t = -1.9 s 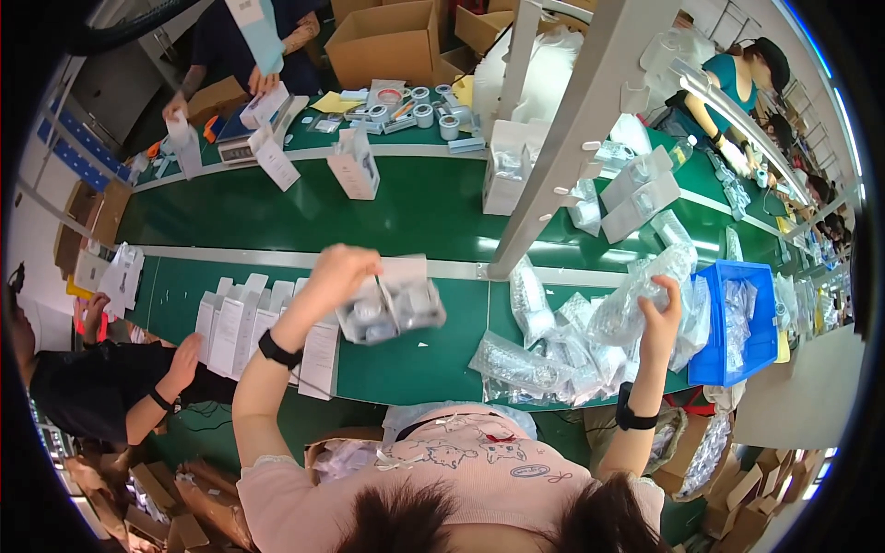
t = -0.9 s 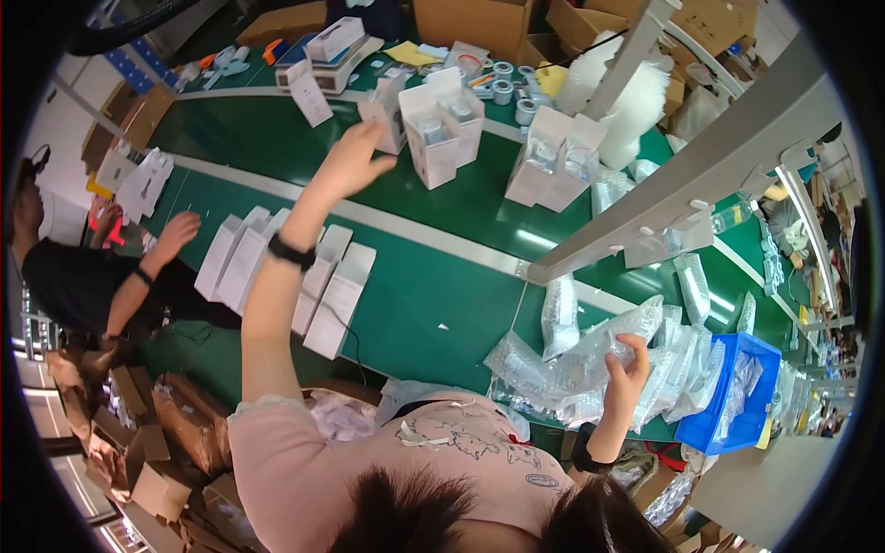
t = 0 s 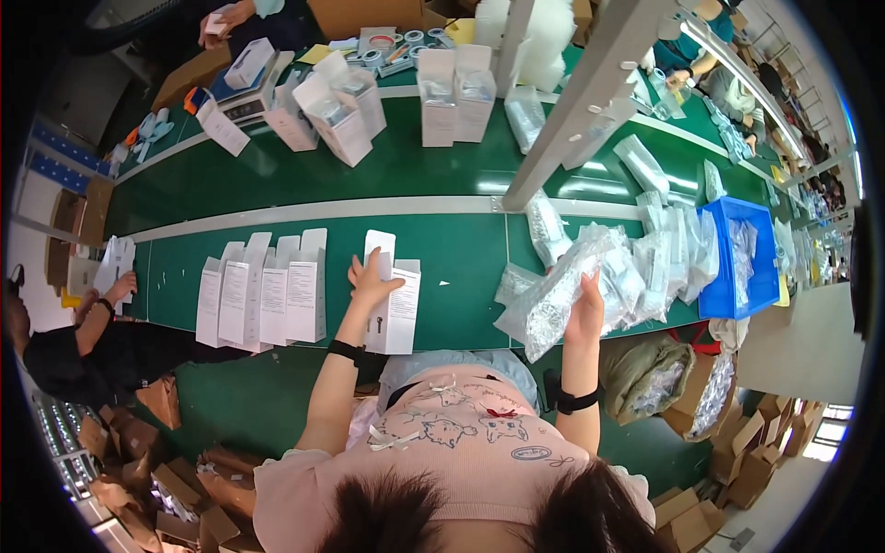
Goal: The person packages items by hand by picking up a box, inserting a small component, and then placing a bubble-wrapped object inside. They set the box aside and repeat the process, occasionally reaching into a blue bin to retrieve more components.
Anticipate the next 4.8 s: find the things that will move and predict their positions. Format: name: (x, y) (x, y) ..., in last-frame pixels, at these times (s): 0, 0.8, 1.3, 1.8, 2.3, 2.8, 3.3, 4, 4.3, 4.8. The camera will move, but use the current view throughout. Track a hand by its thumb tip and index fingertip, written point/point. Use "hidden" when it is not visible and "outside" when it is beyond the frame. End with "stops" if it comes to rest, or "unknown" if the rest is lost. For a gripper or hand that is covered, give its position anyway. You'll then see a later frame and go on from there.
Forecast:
white product box: (394, 297) (480, 237) (460, 255) (495, 250) (503, 250) (522, 244) (628, 207) (620, 113) (608, 123) (608, 123)
white product box: (306, 290) (306, 290) (306, 290) (306, 290) (306, 290) (306, 290) (306, 290) (306, 290) (352, 291) (472, 286)
bubble-wrapped device: (556, 294) (480, 236) (466, 259) (488, 257) hidden hidden hidden hidden hidden hidden
bubble-wrapped device: (526, 119) (526, 119) (526, 119) (526, 119) (526, 119) (526, 119) (447, 137) (531, 289) stops
bubble-wrapped device: (642, 166) (642, 166) (642, 166) (642, 166) (642, 166) (642, 166) (642, 166) (642, 166) (570, 136) (637, 155)
small bagged component: hidden hidden hidden (593, 265) (528, 259) (508, 261) hidden hidden hidden hidden
left hand: (398, 285)/(372, 245) (488, 283)/(462, 250) (467, 288)/(436, 258) (491, 282)/(477, 248) (483, 256)/(474, 256) (458, 169)/(444, 153) (454, 165)/(444, 142) (504, 278)/(480, 251) (376, 305)/(347, 270) (485, 290)/(461, 250)
right hand: (584, 280)/(588, 251) (494, 263)/(499, 231) (582, 283)/(575, 280) (593, 276)/(588, 271) (547, 258)/(544, 248) (519, 297)/(519, 259) (617, 273)/(614, 230) (606, 166)/(613, 147) (551, 171)/(551, 143) (633, 180)/(644, 160)

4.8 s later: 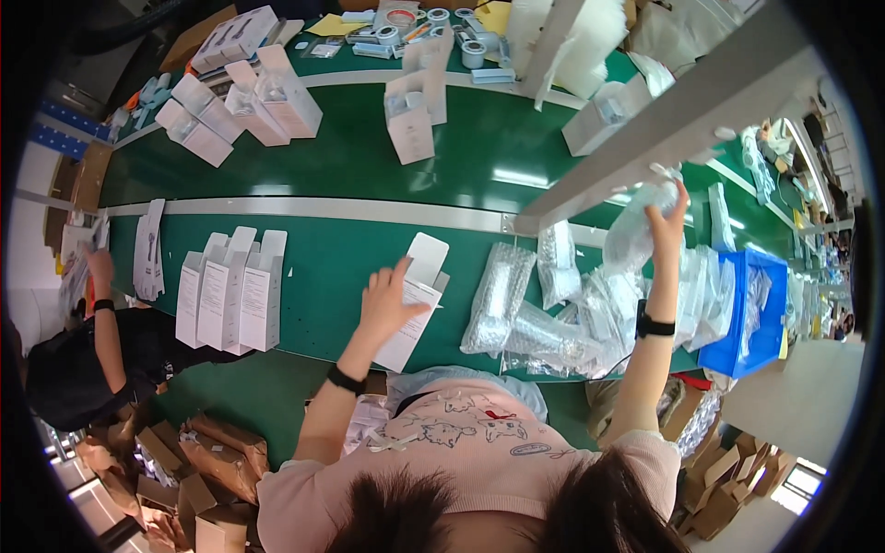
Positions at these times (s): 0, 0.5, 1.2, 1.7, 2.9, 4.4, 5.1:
white product box: (412, 304) (471, 304) (452, 262) (472, 265) (491, 261) (549, 128) (549, 128)
white product box: (260, 294) (260, 294) (260, 294) (260, 294) (260, 294) (473, 296) (543, 261)
bubble-wrapped device: (636, 228) (584, 278) (465, 273) (484, 271) hidden hidden hidden
bubble-wrapped device: hidden (707, 230) (707, 230) (707, 230) (707, 230) (591, 187) (685, 272)
small bagged component: hidden hidden hidden (640, 274) (511, 280) hidden hidden
left hand: (424, 313)/(404, 260) (471, 321)/(457, 257) (466, 305)/(427, 266) (477, 287)/(472, 269) (490, 272)/(475, 250) (484, 304)/(467, 257) (547, 299)/(525, 263)
right hand: (651, 205)/(673, 179) (571, 241)/(574, 224) (648, 274)/(657, 261) (649, 280)/(655, 274) (522, 323)/(521, 296) (566, 177)/(588, 153) (625, 265)/(660, 260)

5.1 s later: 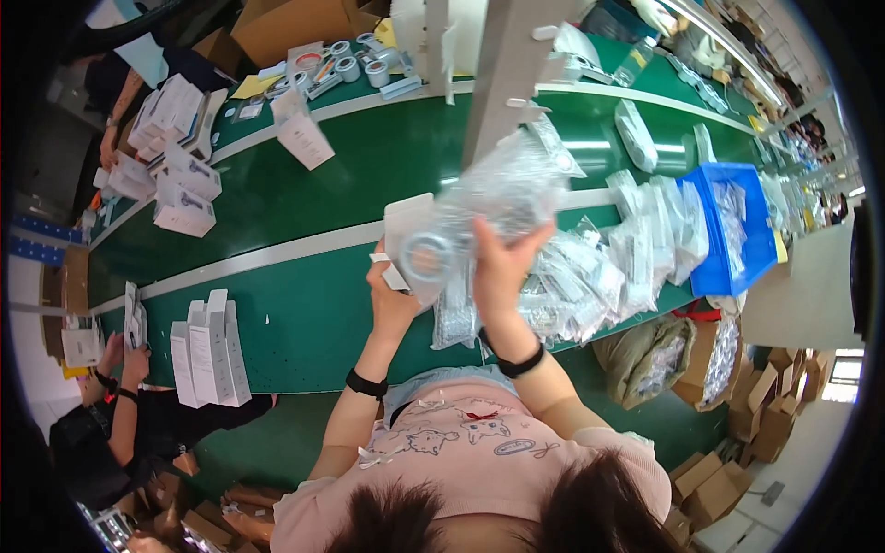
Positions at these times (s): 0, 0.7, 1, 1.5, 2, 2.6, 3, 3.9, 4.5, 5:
white product box: (411, 253) (386, 292) (385, 295) (375, 295) (429, 283) (453, 83) (379, 91) stops
white product box: (219, 353) (219, 353) (219, 353) (219, 353) (219, 353) (219, 353) (219, 353) (317, 331) (347, 319) (374, 271)
white product box: hidden hidden hidden hidden hidden (182, 366) (182, 366) (272, 348) (289, 345) (289, 345)
bubble-wrapped device: (484, 207) (397, 298) (395, 295) hidden hidden hidden hidden hidden hidden hidden
bubble-wrapped device: (556, 145) (556, 145) (556, 145) (556, 145) (556, 145) (556, 145) (556, 145) (556, 145) (366, 169) (390, 175)
small bagged component: hidden (545, 232) (500, 238) (385, 310) (434, 289) hidden hidden hidden hidden hidden
left hand: (440, 290)/(391, 261) (411, 319)/(368, 294) (385, 305)/(372, 302) (369, 295)/(360, 296) (400, 284)/(396, 282) (285, 336)/(272, 325) (163, 361)/(161, 364) (244, 330)/(244, 325) (372, 347)/(316, 313) (392, 302)/(349, 283)
right hand: (484, 224)/(545, 200) (552, 238)/(546, 222) (518, 243)/(519, 220) (413, 342)/(400, 321) (445, 319)/(455, 258) (512, 93)/(542, 74) (563, 131)/(585, 116) (314, 340)/(320, 296) (362, 180)/(372, 140) (393, 196)/(410, 124)

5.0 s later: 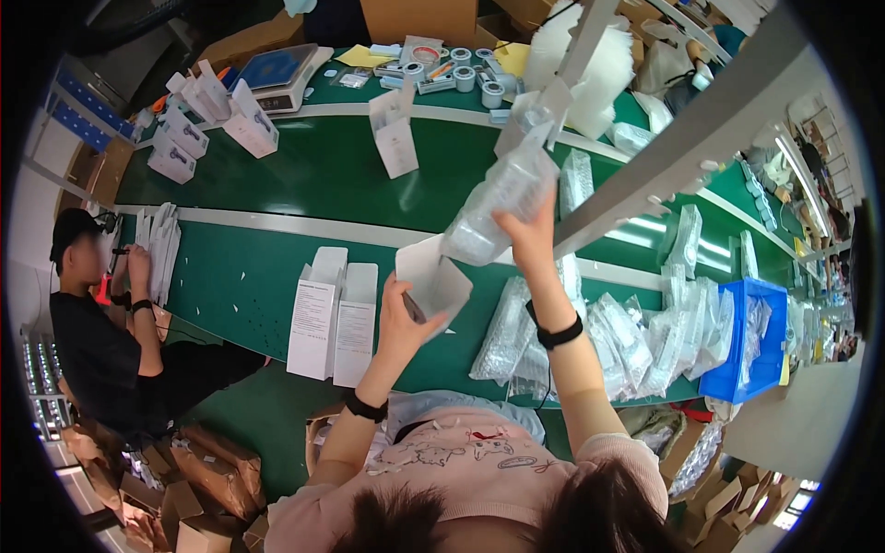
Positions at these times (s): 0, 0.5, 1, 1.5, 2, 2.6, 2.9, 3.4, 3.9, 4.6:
white product box: (433, 283) (446, 270) (435, 277) (470, 286) (445, 303) (437, 308) (430, 294) (478, 288) (536, 298) (503, 310)
bubble-wrapped device: (501, 205) (490, 260) (470, 283) (465, 300) (434, 316) (422, 321) (413, 304) (447, 299) (492, 290) hidden
bubble-wrapped device: (575, 184) (575, 184) (575, 184) (575, 184) (575, 184) (591, 188) (661, 235) (711, 241) (655, 236) (655, 236)
small bagged component: hidden hidden hidden hidden hidden hidden hidden (630, 314) (637, 310) (485, 318)
left hand: (442, 320)/(408, 287) (469, 314)/(431, 291) (455, 326)/(417, 307) (476, 333)/(444, 312) (456, 338)/(413, 319) (447, 338)/(400, 316) (429, 322)/(379, 303) (465, 323)/(426, 303) (496, 326)/(464, 291) (462, 294)/(456, 290)
right hand: (489, 222)/(527, 161) (493, 285)/(542, 247) (503, 314)/(514, 284) (473, 320)/(480, 295) (579, 184)/(564, 162) (576, 214)/(570, 205) (630, 243)/(623, 240) (666, 254)/(664, 240) (639, 301)/(641, 291) (501, 327)/(483, 314)

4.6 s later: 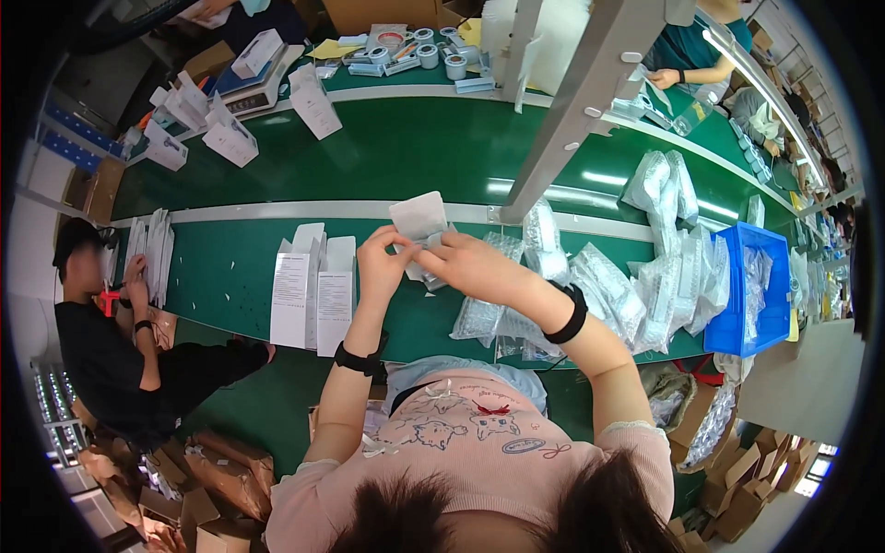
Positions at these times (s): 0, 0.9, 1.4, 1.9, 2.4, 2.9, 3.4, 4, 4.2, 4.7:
white product box: (422, 238) (407, 219) (471, 82) (273, 105) stops
white product box: (335, 301) (367, 302) (379, 315) (372, 232) (480, 200) (438, 210) (415, 217) (409, 232) stops
bubble-wrapped device: (644, 181) (644, 181) (644, 181) (644, 181) (577, 183) (486, 191) (438, 219) (401, 250) (401, 249) (411, 241)
small bagged component: (427, 263) (432, 241) hidden hidden hidden hidden hidden hidden hidden hidden
small bagged component: hidden hidden hidden hidden hidden hidden hidden hidden (557, 316) (544, 260)
left hand: (412, 247)/(405, 244) (381, 322)/(376, 286) (378, 303)/(354, 282) (392, 262)/(352, 223) (465, 250)/(437, 213) (453, 254)/(413, 231) (441, 266)/(398, 241) (422, 268)/(375, 235) (421, 263)/(386, 231) (407, 251)/(396, 238)
right hand: (450, 275)/(426, 260) (439, 263)/(448, 211) (459, 110)/(494, 88) (553, 203)/(546, 199) (600, 164)/(620, 156) (484, 204)/(538, 188) (452, 248)/(451, 213) (562, 318)/(556, 309) (562, 315)/(558, 304) (552, 269)/(553, 242)

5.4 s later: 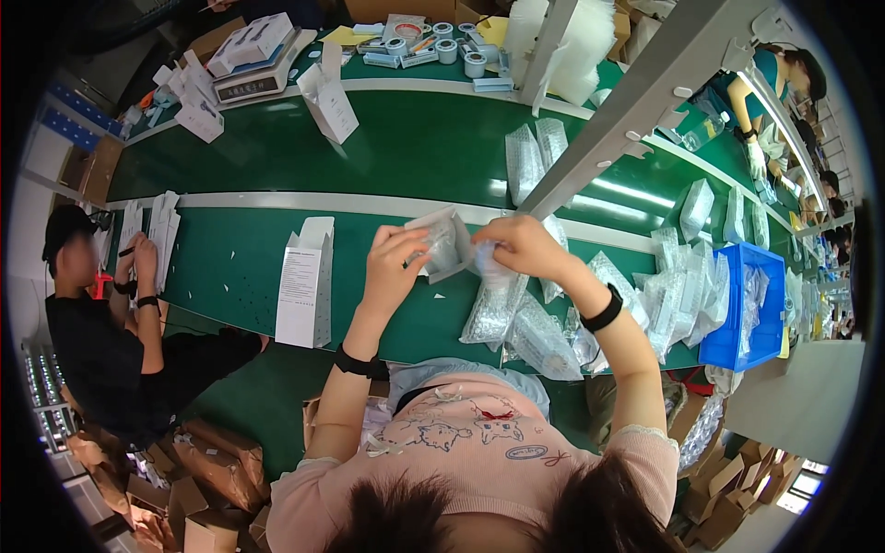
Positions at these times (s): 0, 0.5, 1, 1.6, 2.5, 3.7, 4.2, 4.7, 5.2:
white product box: (441, 243) (428, 229) (430, 221) (405, 99) (302, 130) stops
white product box: (300, 290) (300, 290) (293, 291) (396, 295) (393, 283) (400, 265) (365, 200) (360, 192) (360, 192)
white product box: (321, 274) (321, 274) (321, 274) (321, 274) (321, 274) (321, 274) (321, 274) (315, 282) (408, 325)
bubble-wrapped device: (523, 165) (523, 165) (523, 165) (523, 165) (430, 211) (449, 219) (377, 213) (366, 192) (366, 192)
bubble-wrapped device: (553, 144) (553, 144) (553, 144) (553, 144) (466, 209) (502, 270) (464, 235) (469, 237) (455, 322)
small bagged component: (488, 259) (436, 241) (437, 250) hidden hidden hidden hidden hidden hidden
left hand: (424, 256)/(421, 247) (417, 246)/(413, 235) (324, 307)/(300, 254) (425, 303)/(404, 259) (464, 287)/(454, 249) (427, 296)/(389, 265) (393, 232)/(343, 223) (332, 271)/(289, 240) (410, 360)/(390, 284)
right hand: (493, 252)/(472, 240) (448, 275)/(441, 256) (448, 278)/(444, 216) (404, 161)/(424, 119) (468, 254)/(467, 227) (446, 223)/(489, 191) (452, 215)/(460, 184) (461, 237)/(472, 194) (473, 326)/(457, 261)

